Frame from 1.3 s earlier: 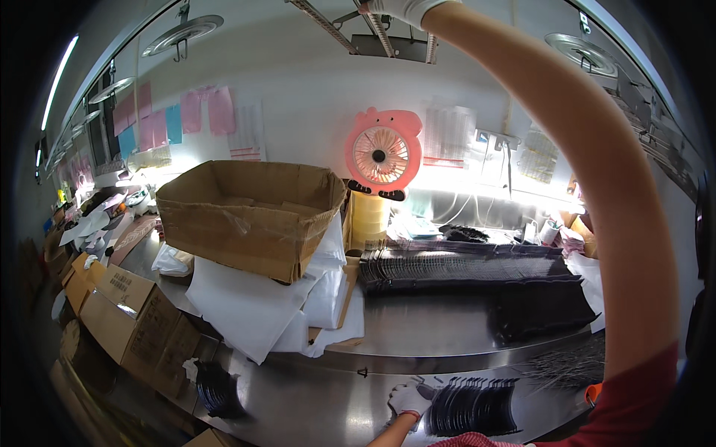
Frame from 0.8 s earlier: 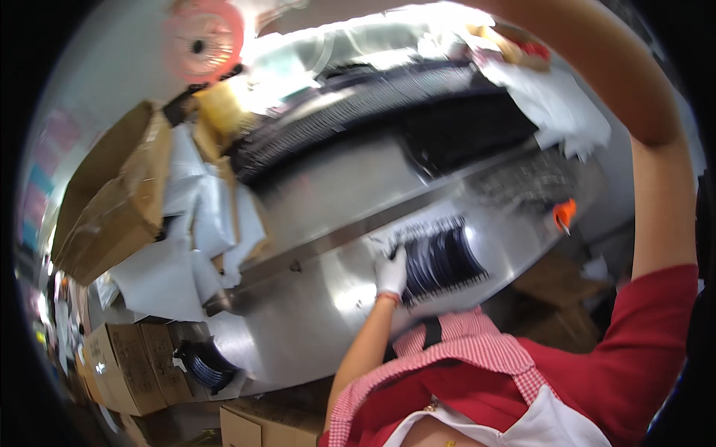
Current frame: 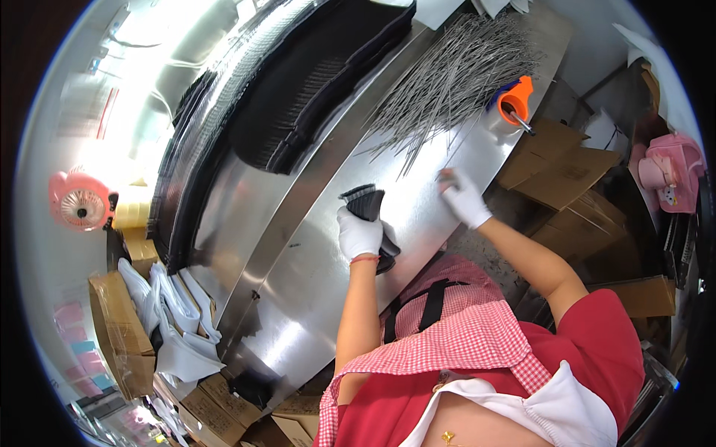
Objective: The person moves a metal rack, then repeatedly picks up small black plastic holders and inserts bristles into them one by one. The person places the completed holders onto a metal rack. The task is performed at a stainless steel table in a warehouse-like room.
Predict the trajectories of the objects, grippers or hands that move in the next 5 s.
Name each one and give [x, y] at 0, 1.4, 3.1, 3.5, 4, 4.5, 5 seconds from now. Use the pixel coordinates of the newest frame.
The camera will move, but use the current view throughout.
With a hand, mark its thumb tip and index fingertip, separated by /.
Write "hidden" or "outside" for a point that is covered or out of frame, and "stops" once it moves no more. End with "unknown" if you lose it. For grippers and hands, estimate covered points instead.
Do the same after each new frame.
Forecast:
metal rack: hidden hidden [336, 394] [321, 307] [323, 288] [322, 281] [324, 280]
bunch of curved black plastic strips: hidden hidden [301, 374] [328, 301] [334, 283] [336, 270] [340, 268]
small red clip: hidden hidden hidden [353, 337] [345, 329] [344, 313] [345, 311]
left hand: [377, 221]/[347, 211] [250, 161]/[240, 164] [404, 338]/[328, 392] [335, 325]/[281, 322] [329, 316]/[311, 279] [326, 303]/[297, 266] [325, 304]/[297, 268]
right hand: [441, 195]/[438, 179] [502, 326]/[501, 328] [408, 402]/[386, 392] [394, 249]/[396, 241] [401, 186]/[398, 194] [498, 116]/[487, 129] [470, 259]/[463, 254]

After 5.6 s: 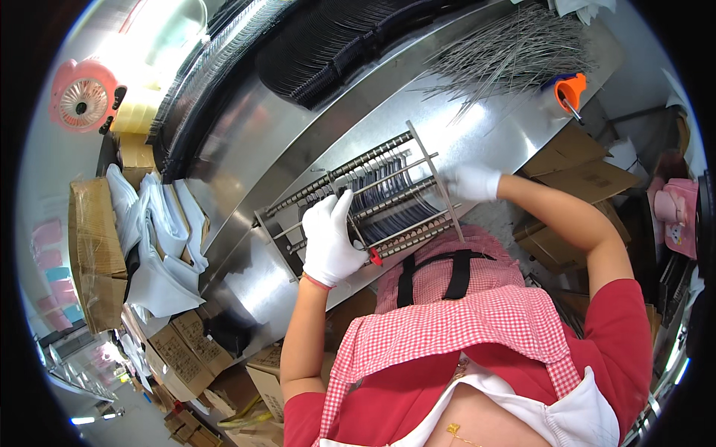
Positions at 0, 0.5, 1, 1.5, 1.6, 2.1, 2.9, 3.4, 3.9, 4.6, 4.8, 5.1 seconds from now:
metal rack: [358, 203] [378, 174] [417, 76] [394, 100] [411, 27] hidden hidden hidden hidden hidden hidden hidden
bunch of curved black plastic strips: [383, 201] [391, 217] [391, 217] [391, 217] [391, 217] [380, 213] [241, 170] hidden hidden hidden hidden hidden
small red clip: [375, 257] [361, 251] hidden hidden hidden hidden hidden hidden hidden hidden hidden hidden
left hand: [362, 243]/[346, 191] [338, 229]/[290, 156] [422, 125]/[314, 86] [380, 96]/[349, 51] [404, 132]/[369, 34] [357, 195]/[329, 207] [274, 134]/[256, 123] [248, 75]/[226, 89] [231, 129]/[231, 121] [217, 154]/[205, 147] [345, 264]/[350, 237] [522, 414]/[539, 418]
right hand: [442, 192]/[438, 190] [493, 89]/[487, 85] [465, 147]/[481, 130] unknown

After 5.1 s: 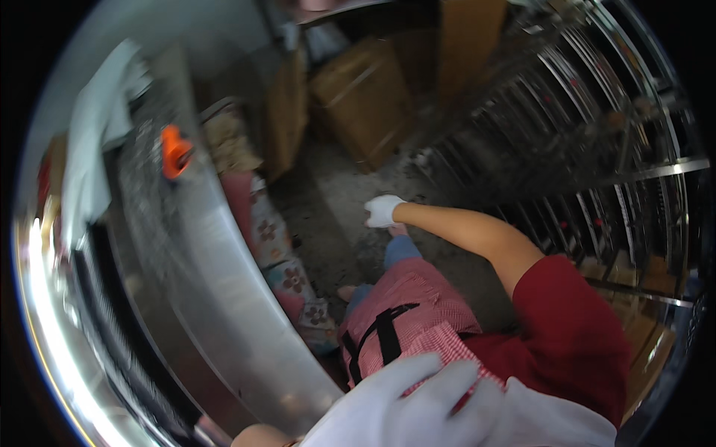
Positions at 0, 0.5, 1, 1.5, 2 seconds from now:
metal rack: hidden [460, 171] [433, 194] [352, 184] [261, 406]
bunch of curved black plastic strips: hidden [451, 165] [426, 196] [307, 180] [224, 424]
left hand: [446, 421]/[478, 398] [489, 171]/[491, 162] [413, 203]/[416, 191] [377, 218]/[370, 212] [297, 442]/[287, 425]
right hand: [367, 227]/[371, 215] [457, 191]/[464, 188] [433, 196]/[438, 197] [399, 220]/[391, 205] [217, 369]/[234, 377]

